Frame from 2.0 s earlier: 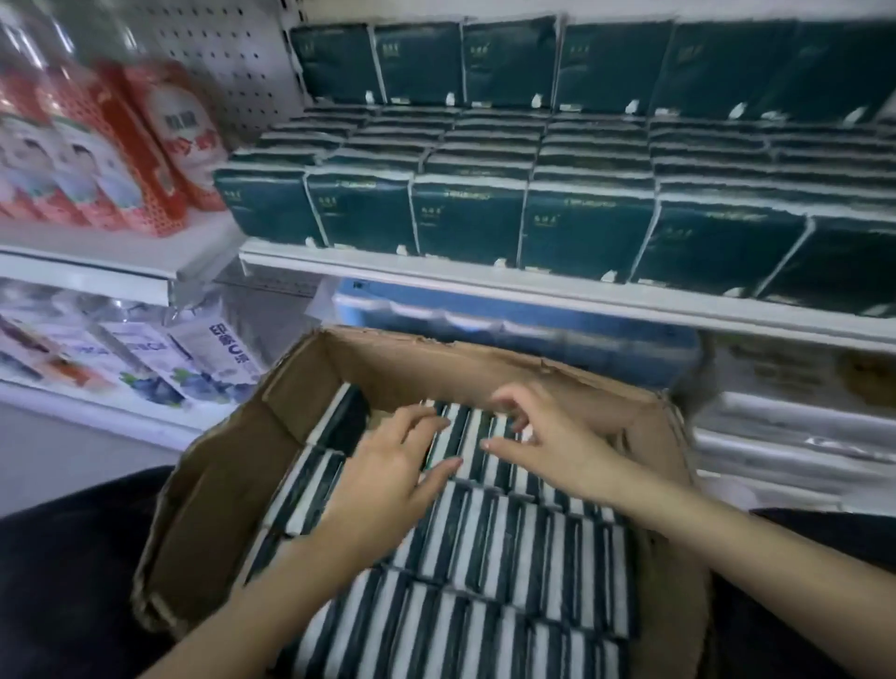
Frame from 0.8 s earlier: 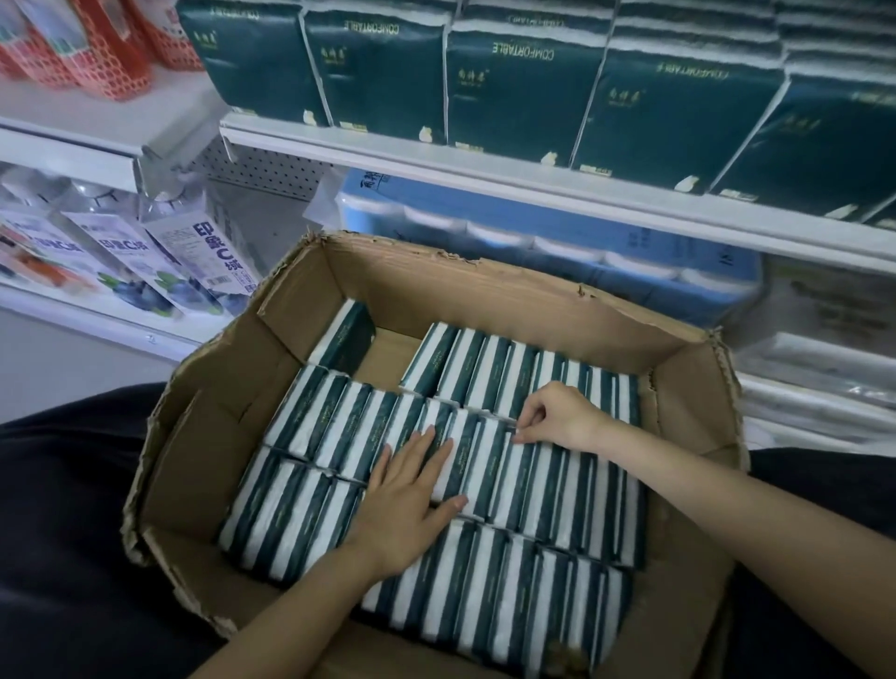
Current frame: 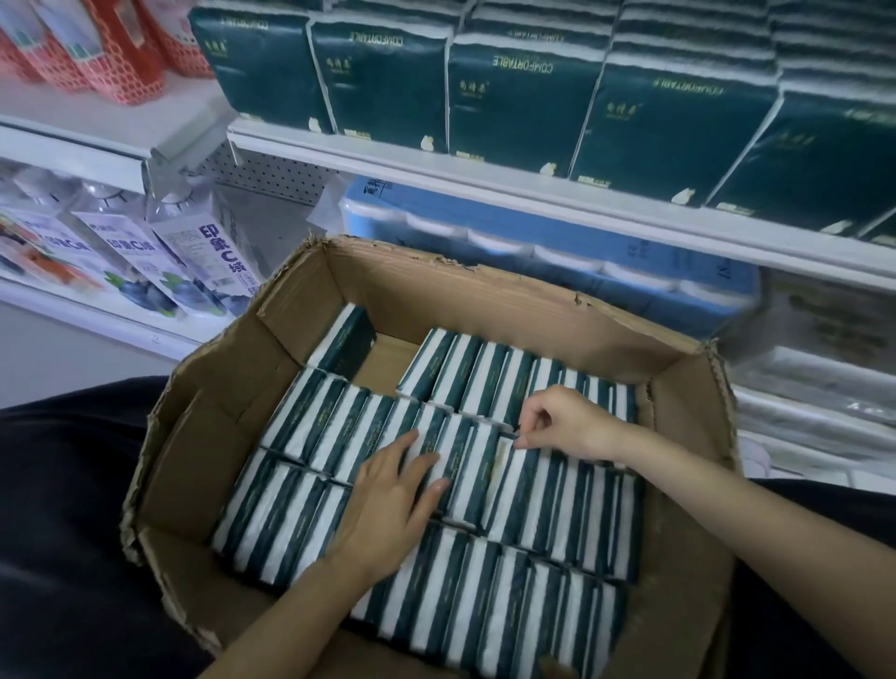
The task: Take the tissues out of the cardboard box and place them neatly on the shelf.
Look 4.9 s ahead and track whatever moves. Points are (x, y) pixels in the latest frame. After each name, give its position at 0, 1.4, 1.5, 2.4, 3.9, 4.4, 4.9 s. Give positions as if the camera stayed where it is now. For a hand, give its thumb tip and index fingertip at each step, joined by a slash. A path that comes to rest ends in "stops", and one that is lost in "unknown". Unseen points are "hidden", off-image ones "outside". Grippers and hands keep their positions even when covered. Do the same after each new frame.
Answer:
dark green tissue pack: (511, 490) outside outside outside hidden hidden hidden
left hand: (443, 477)/(441, 447) outside outside outside (462, 517)/(442, 459) (453, 517)/(441, 469) (452, 505)/(440, 474)
right hand: (510, 446)/(526, 443) outside outside outside (517, 476)/(525, 433) (529, 463)/(542, 452) (531, 458)/(546, 459)

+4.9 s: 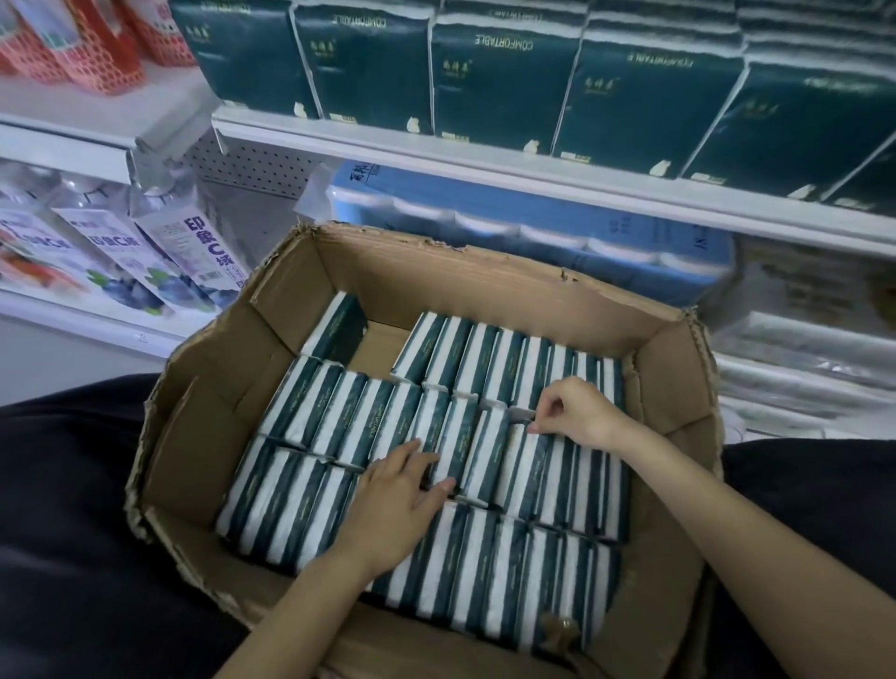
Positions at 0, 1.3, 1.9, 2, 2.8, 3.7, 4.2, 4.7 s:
dark green tissue pack: (525, 472) outside outside outside outside stops
left hand: (452, 477)/(439, 451) outside outside outside outside (399, 327)/(380, 280) (428, 508)/(398, 443) (425, 510)/(401, 447)
right hand: (525, 430)/(540, 430) outside outside outside outside (476, 356)/(478, 302) (483, 448)/(494, 403) (477, 424)/(494, 414)

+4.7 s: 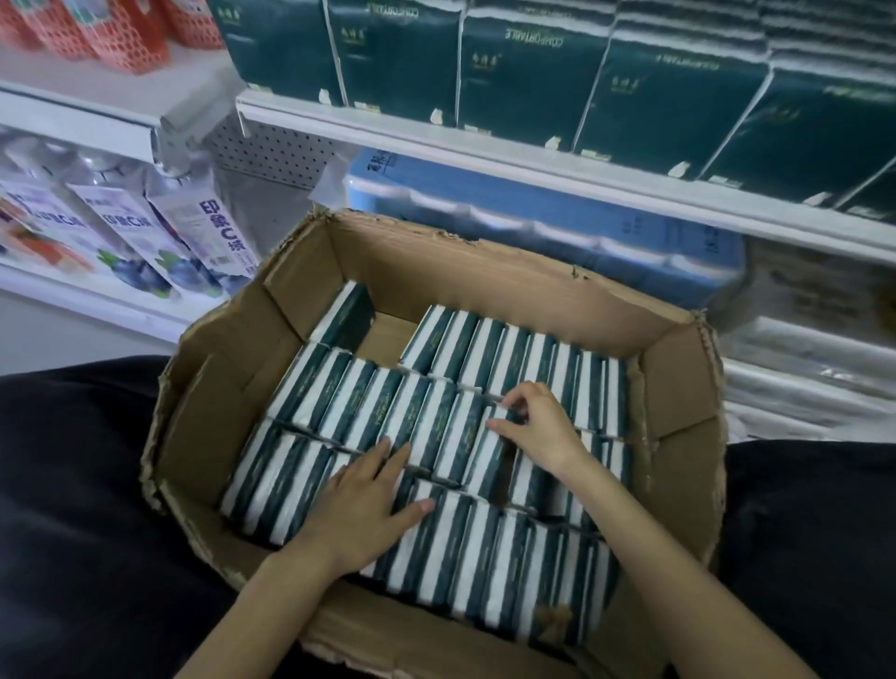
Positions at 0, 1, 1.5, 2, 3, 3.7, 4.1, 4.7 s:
dark green tissue pack: (489, 451) (462, 323) outside outside outside stops
left hand: (432, 498)/(409, 436) (378, 352)/(403, 314) outside outside outside (462, 433)/(439, 374) (464, 543)/(447, 468) (460, 546)/(446, 480)
right hand: (484, 417)/(502, 408) (529, 283)/(532, 294) outside outside outside (447, 426)/(458, 397) (474, 496)/(487, 503) (470, 516)/(486, 513)

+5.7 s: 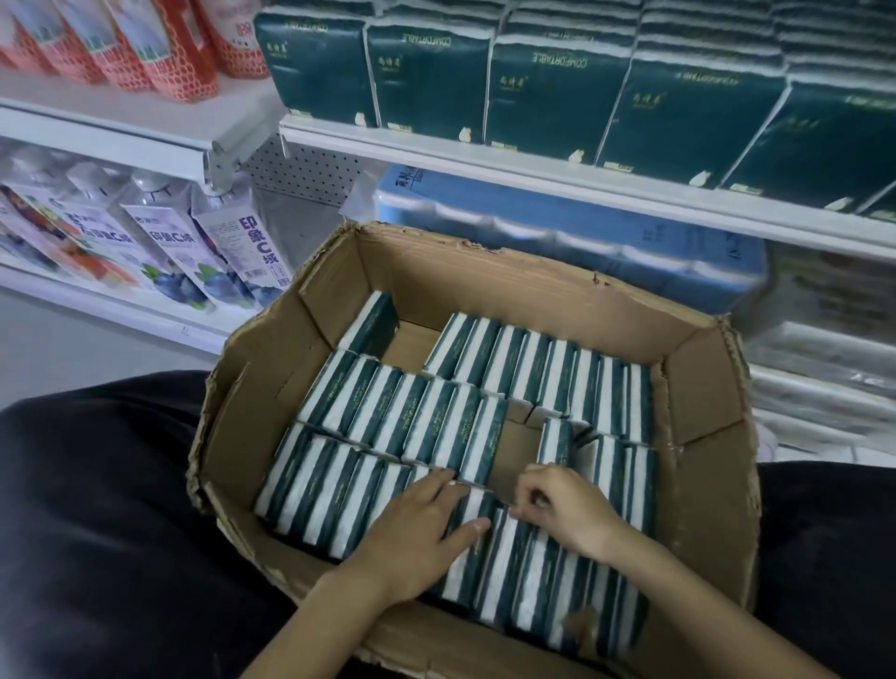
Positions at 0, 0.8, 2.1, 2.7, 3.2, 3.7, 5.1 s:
dark green tissue pack: (501, 567) (511, 551) (566, 146) outside outside outside outside
dark green tissue pack: (536, 582) (536, 582) hidden hidden hidden hidden (484, 566)
left hand: (484, 519)/(471, 478) (480, 510)/(468, 477) (449, 136)/(471, 105) outside outside outside (467, 503)/(454, 458)
right hand: (505, 508)/(528, 518) (520, 490)/(536, 501) (599, 144)/(675, 54) outside outside outside (483, 517)/(495, 514)

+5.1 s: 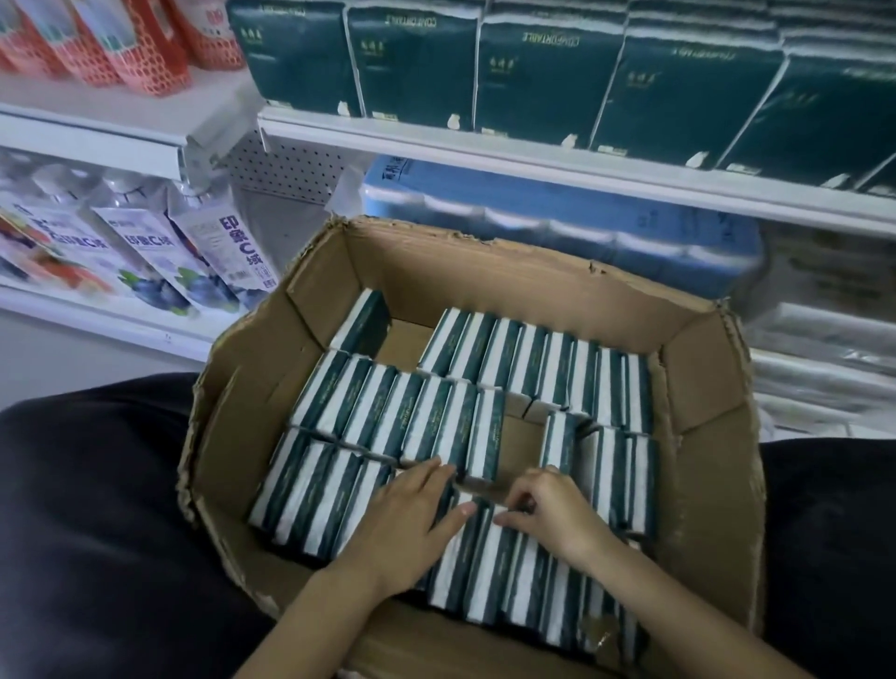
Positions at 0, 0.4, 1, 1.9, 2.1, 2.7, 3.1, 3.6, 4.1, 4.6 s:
dark green tissue pack: (491, 566) (495, 558) (586, 288) outside outside outside stops
dark green tissue pack: (528, 581) (528, 581) (528, 581) (528, 581) (528, 581) (528, 581) (528, 581) (528, 581) (523, 579) (526, 507)
left hand: (471, 502)/(456, 456) (471, 489)/(460, 449) (514, 324)/(516, 286) outside outside outside (599, 93)/(591, 52) (512, 553)/(502, 485) (507, 534)/(494, 486) (496, 508)/(481, 465)
right hand: (488, 515)/(500, 512) (496, 501)/(514, 509) (663, 252)/(669, 276) outside outside outside (607, 164)/(640, 78) (524, 518)/(533, 477) (521, 528)/(539, 519) (537, 465)/(560, 477)

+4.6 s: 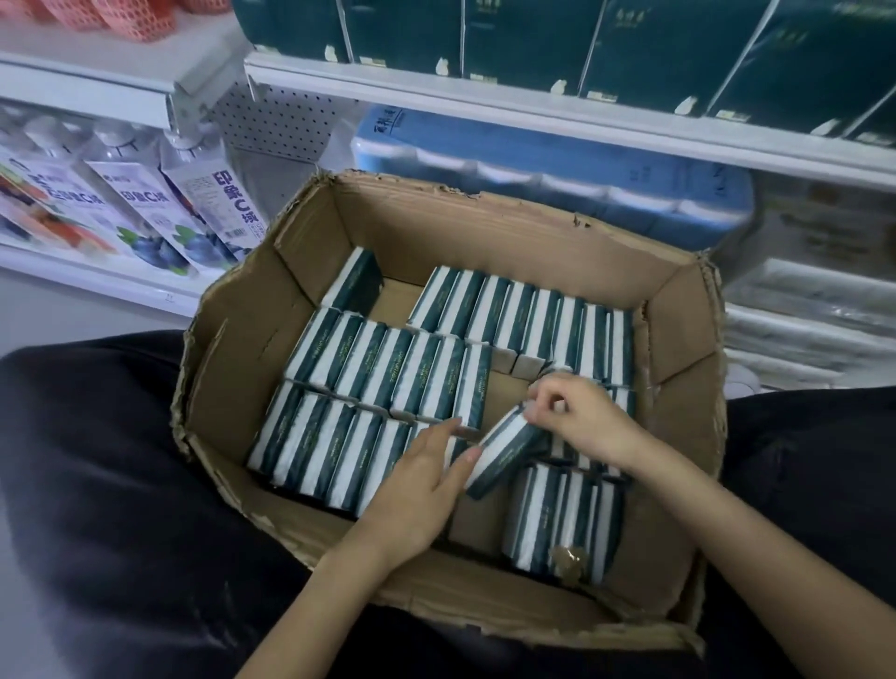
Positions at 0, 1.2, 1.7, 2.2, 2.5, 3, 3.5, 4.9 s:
dark green tissue pack: (507, 447) outside outside outside outside outside hidden hidden
dark green tissue pack: (561, 445) (561, 445) (561, 445) (561, 445) (561, 445) (561, 445) (561, 445) (533, 415)
left hand: (478, 446)/(467, 412) outside outside outside outside outside (445, 399)/(438, 362) (434, 427)/(424, 444)
right hand: (521, 411)/(542, 422) outside outside outside outside outside (478, 370)/(488, 329) (530, 397)/(537, 373)

